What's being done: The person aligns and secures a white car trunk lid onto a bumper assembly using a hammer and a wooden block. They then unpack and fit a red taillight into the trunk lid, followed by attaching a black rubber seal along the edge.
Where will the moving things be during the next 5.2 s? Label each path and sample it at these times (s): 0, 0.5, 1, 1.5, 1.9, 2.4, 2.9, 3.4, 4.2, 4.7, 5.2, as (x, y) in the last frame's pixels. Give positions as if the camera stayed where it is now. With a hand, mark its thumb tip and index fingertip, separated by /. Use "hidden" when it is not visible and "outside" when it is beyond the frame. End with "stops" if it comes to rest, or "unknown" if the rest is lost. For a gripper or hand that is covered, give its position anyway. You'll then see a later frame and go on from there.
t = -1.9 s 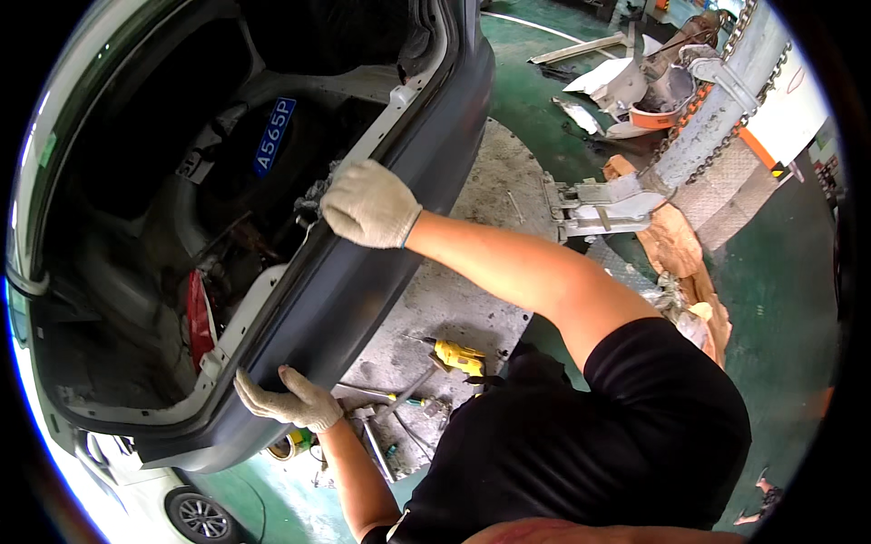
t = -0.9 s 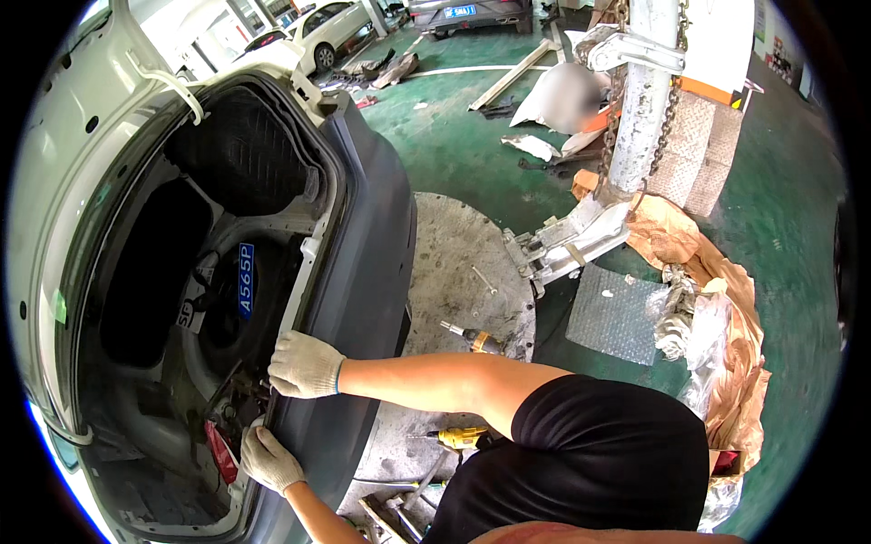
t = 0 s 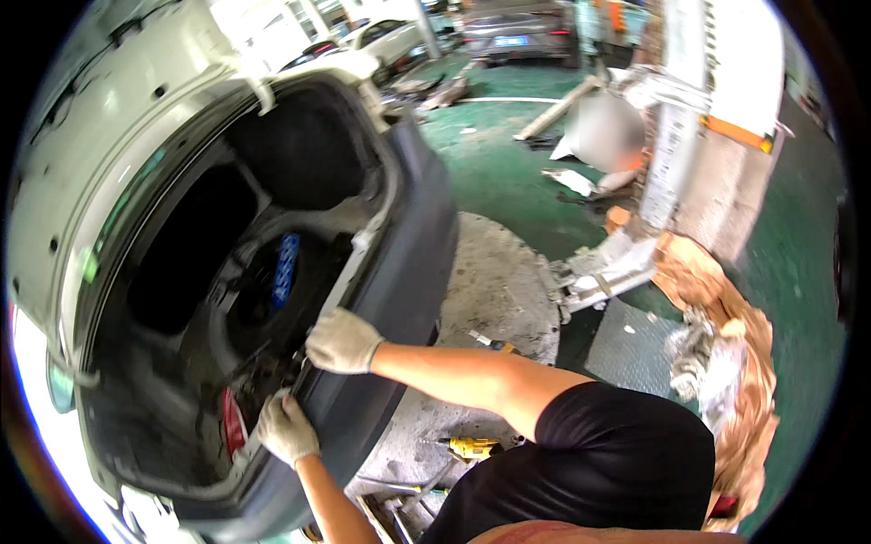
dark grey rear bumper cover: (381, 326) (366, 368) (339, 403) (338, 424) (336, 432) (328, 425) (336, 435) (337, 422) (292, 485) (295, 486) (289, 476)
left hand: (288, 399)/(280, 400) (289, 397)/(282, 396) (296, 386)/(295, 391) (320, 417)/(287, 410) (458, 533)/(462, 531) outside outside outside (181, 497)/(170, 494) stops
right hand: (311, 353)/(327, 349) (315, 347)/(325, 344) (321, 337)/(328, 334) (323, 324)/(323, 320) (326, 317)/(327, 311) (325, 311)/(329, 305) (327, 315)/(328, 307) (341, 294)/(348, 278) (352, 319)/(338, 300) stops

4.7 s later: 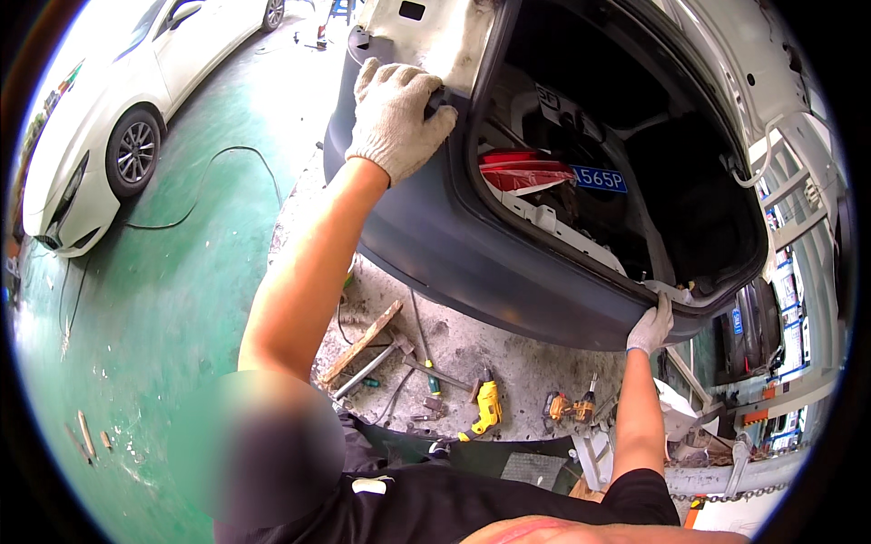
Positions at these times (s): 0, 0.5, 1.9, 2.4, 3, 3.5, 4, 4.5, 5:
dark grey rear bumper cover: (497, 279) (530, 280) (643, 323) (647, 328) (526, 281) (521, 286) (474, 260) (409, 163) (399, 144)
left hand: (447, 110)/(434, 82) (441, 113)/(431, 87) (623, 278)/(616, 261) (624, 316)/(635, 292) (294, 543)/(292, 543) (327, 441)/(317, 436) (282, 252)/(281, 237) (394, 121)/(410, 66) (393, 125)/(407, 75)
right hand: (655, 308)/(664, 292) (652, 310)/(662, 295) (690, 296)/(684, 295) (693, 294)/(687, 290) (658, 282)/(659, 280) (652, 283)/(653, 279) (621, 257)/(624, 243) (444, 108)/(458, 88) (456, 108)/(455, 96)

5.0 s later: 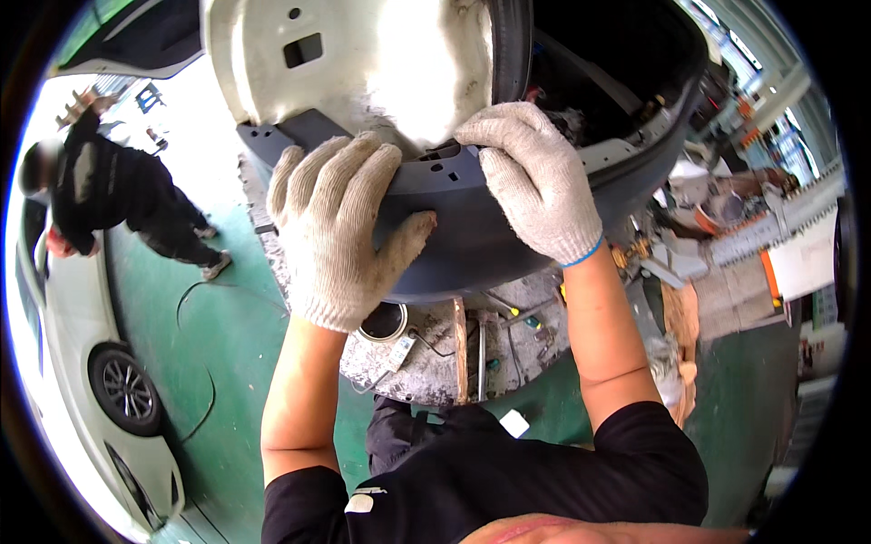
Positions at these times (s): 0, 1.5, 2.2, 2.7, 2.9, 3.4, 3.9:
dark grey rear bumper cover: (470, 242) (464, 227) (462, 242) (458, 242) (468, 245) (436, 246) (402, 244)
left hand: (425, 219)/(391, 150) (408, 188)/(438, 157) (407, 187)/(430, 162) (409, 181)/(436, 158) (410, 178)/(438, 154) (280, 182)/(258, 145) (272, 151)/(240, 120)
right hand: (487, 153)/(472, 138) (490, 162)/(480, 148) (490, 157)/(470, 139) (500, 124)/(463, 111) (508, 126)/(466, 121) (504, 131)/(470, 129) (507, 133)/(476, 130)

